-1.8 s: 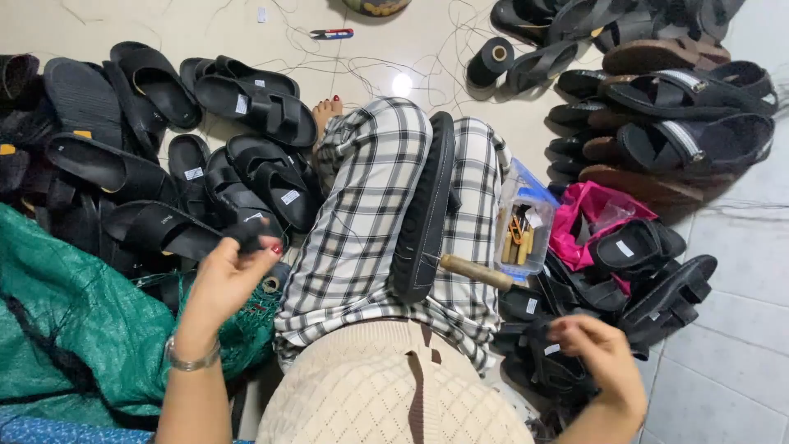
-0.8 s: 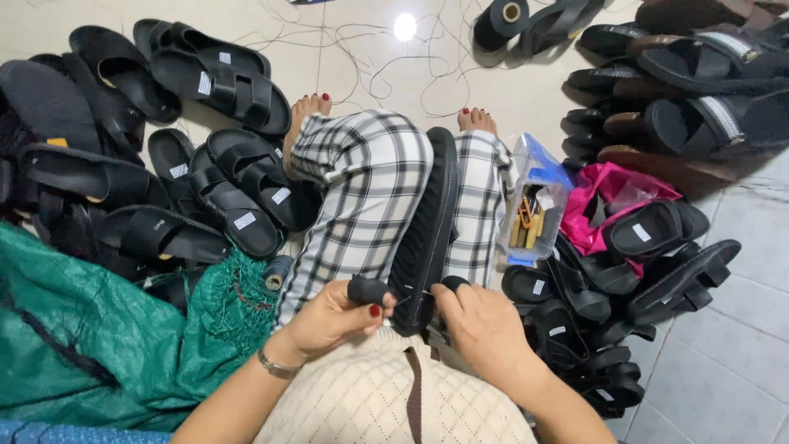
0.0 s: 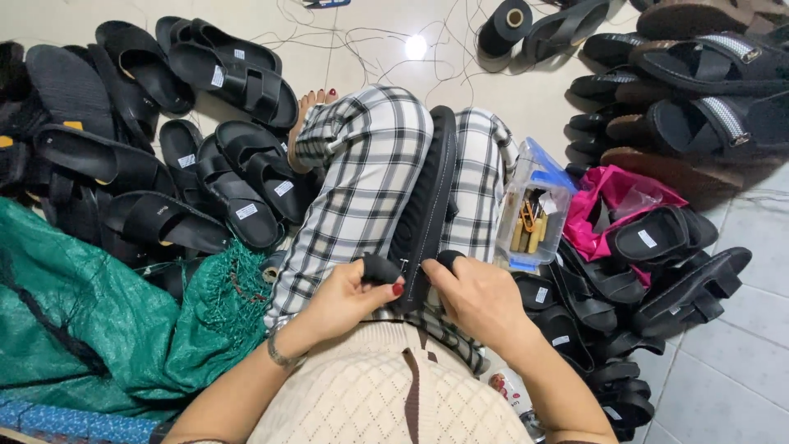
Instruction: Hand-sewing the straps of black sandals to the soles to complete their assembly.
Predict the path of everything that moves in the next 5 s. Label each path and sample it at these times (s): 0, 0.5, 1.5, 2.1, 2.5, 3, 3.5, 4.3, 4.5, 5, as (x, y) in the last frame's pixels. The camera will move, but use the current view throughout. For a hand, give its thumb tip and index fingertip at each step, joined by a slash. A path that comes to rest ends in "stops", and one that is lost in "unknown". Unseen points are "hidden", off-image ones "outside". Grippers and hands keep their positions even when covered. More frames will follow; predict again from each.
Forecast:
wooden-handled sewing awl: (425, 264) (479, 292) (561, 262) (472, 290) (477, 258) (479, 262) (464, 268) (435, 262) stops
left hand: (404, 288)/(403, 274) (399, 299)/(382, 271) (322, 253)/(318, 250) (371, 319)/(342, 313) (391, 278)/(353, 287) (236, 216)/(212, 216) (401, 300)/(422, 202) (408, 289)/(426, 203) (411, 296)/(417, 199) (395, 266)/(397, 258)
right hand: (439, 280)/(428, 266) (468, 317)/(464, 273) (580, 253)/(582, 251) (452, 283)/(448, 284) (453, 250)/(451, 258) (492, 279)/(474, 246) (462, 274)/(435, 254) (450, 270)/(430, 255) (449, 265)/(433, 253) (441, 274)/(440, 260)

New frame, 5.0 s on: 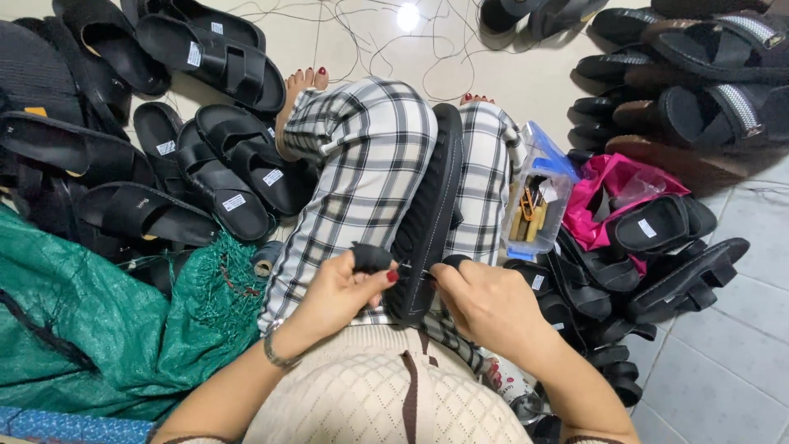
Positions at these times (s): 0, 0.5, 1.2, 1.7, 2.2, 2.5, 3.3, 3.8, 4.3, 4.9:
wooden-handled sewing awl: (432, 274) (491, 298) (503, 277) (464, 298) (558, 266) (513, 264) (510, 237) (472, 271) (468, 271) (446, 264)
thin sewing thread: (403, 270) (421, 272) (427, 274) (437, 271) (415, 269) (420, 266) hidden hidden hidden (407, 280)
left hand: (392, 279)/(395, 269) (407, 301)/(393, 254) (422, 310)/(404, 237) (433, 315)/(406, 274) (341, 260)/(337, 257) (337, 244)/(322, 215) (370, 322)/(341, 337) (399, 309)/(418, 209) (416, 310)/(426, 210) (396, 304)/(394, 288)
right hand: (441, 287)/(441, 272) (484, 320)/(475, 281) (497, 282)/(491, 270) (481, 298)/(467, 287) (583, 256)/(583, 261) (511, 288)/(501, 245) (484, 229)/(478, 234) (467, 288)/(442, 258) (470, 296)/(441, 258) (455, 274)/(452, 261)

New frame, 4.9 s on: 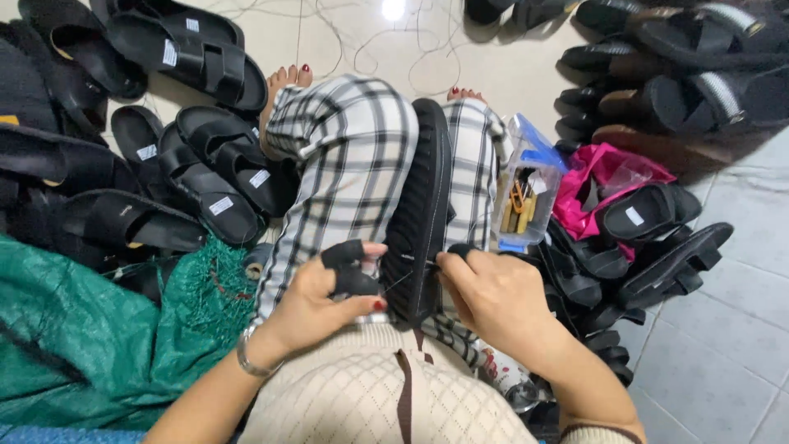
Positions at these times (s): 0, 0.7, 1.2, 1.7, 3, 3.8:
wooden-handled sewing awl: (436, 265) (427, 266) (422, 266) hidden (455, 295) (462, 279)
thin sewing thread: (397, 282) (392, 261) hidden hidden (434, 270) (418, 269)
left hand: (387, 308)/(385, 292) (379, 276)/(388, 263) (397, 297)/(403, 282) (408, 310)/(375, 295) (424, 326)/(399, 233) (382, 295)/(343, 295)
right hand: (445, 275)/(442, 262) (443, 284)/(429, 264) (444, 279)/(427, 265) (445, 288)/(427, 270) (470, 292)/(463, 274) (449, 286)/(446, 265)

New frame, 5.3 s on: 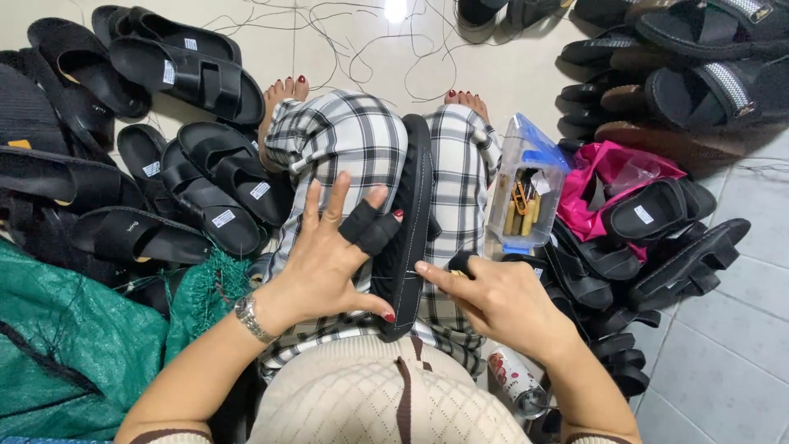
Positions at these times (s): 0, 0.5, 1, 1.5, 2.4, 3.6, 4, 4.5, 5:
wooden-handled sewing awl: (454, 274) (419, 267) (422, 269) (455, 289) (463, 296) (479, 240) (456, 270) (456, 269) (419, 263)
left hand: (390, 322)/(399, 216) (398, 318)/(401, 218) (368, 322)/(382, 306) (412, 308)/(369, 286) (402, 310)/(387, 255) (374, 326)/(339, 343) (334, 262)/(300, 169) (393, 313)/(401, 208) (396, 315)/(399, 208)
right hand: (453, 291)/(421, 265) (444, 297)/(417, 262) (433, 286)/(432, 278) (492, 319)/(454, 290) (471, 292)/(451, 275) (448, 231)/(452, 241) (457, 283)/(425, 260) (462, 286)/(423, 258) (424, 278)/(414, 255)

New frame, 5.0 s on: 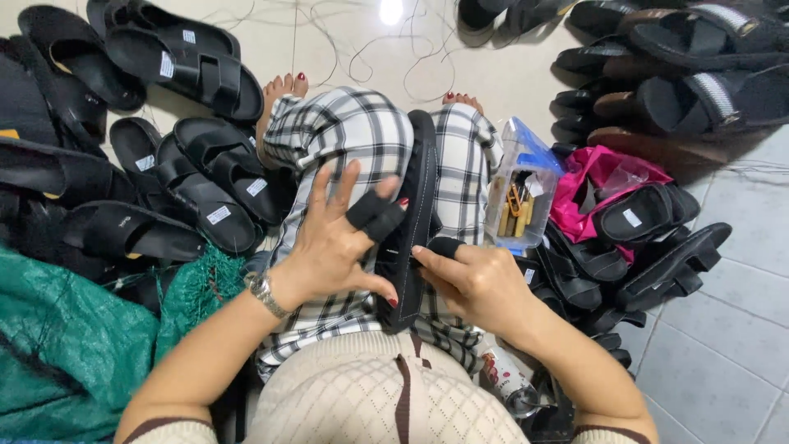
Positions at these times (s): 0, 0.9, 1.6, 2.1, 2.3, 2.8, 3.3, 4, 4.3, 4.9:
wooden-handled sewing awl: (422, 257) (480, 288) (445, 280) (487, 261) (485, 282) (486, 224) (460, 258) (453, 255) (429, 250) (427, 252)
thin sewing thread: hidden (399, 260) (407, 255) (407, 258) (406, 265) (395, 289) (395, 256) hidden hidden hidden
left hand: (397, 309)/(404, 202) (398, 303)/(365, 258) (372, 274)/(360, 271) (359, 257)/(345, 228) (365, 326)/(364, 321) (373, 334)/(329, 346) (373, 277)/(360, 174) (405, 302)/(413, 194) (402, 307)/(404, 190) (394, 281)/(383, 283)
right hand: (427, 272)/(418, 249) (505, 312)/(480, 278) (454, 266)/(437, 251) (464, 265)/(460, 233) (459, 292)/(454, 294) (454, 218)/(452, 233) (459, 268)/(432, 247) (461, 278)/(429, 243) (439, 267)/(424, 243) (441, 265)/(427, 247)

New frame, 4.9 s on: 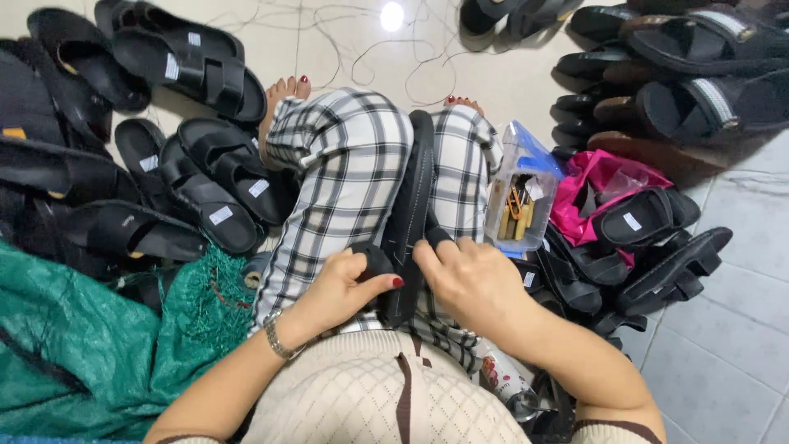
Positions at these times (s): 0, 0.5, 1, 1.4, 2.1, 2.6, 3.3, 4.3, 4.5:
wooden-handled sewing awl: (425, 253) (423, 255) (483, 280) (477, 291) (519, 246) (493, 240) (454, 249) (422, 241) (426, 243)
thin sewing thread: hidden (392, 251) (403, 252) (422, 259) (408, 251) (420, 258) (401, 254) hidden hidden
left hand: (393, 283)/(382, 284) (384, 264)/(382, 245) (394, 286)/(373, 241) (407, 298)/(395, 237) (319, 254)/(302, 238) (419, 281)/(382, 262) (284, 225)/(272, 197) (397, 286)/(412, 194) (399, 283)/(395, 213)
right hand: (440, 267)/(425, 248) (435, 263)/(433, 257) (453, 296)/(454, 250) (458, 305)/(462, 306) (525, 247)/(520, 222) (468, 236)/(457, 248) (459, 259)/(431, 240) (441, 255)/(418, 241) (437, 257)/(429, 244)

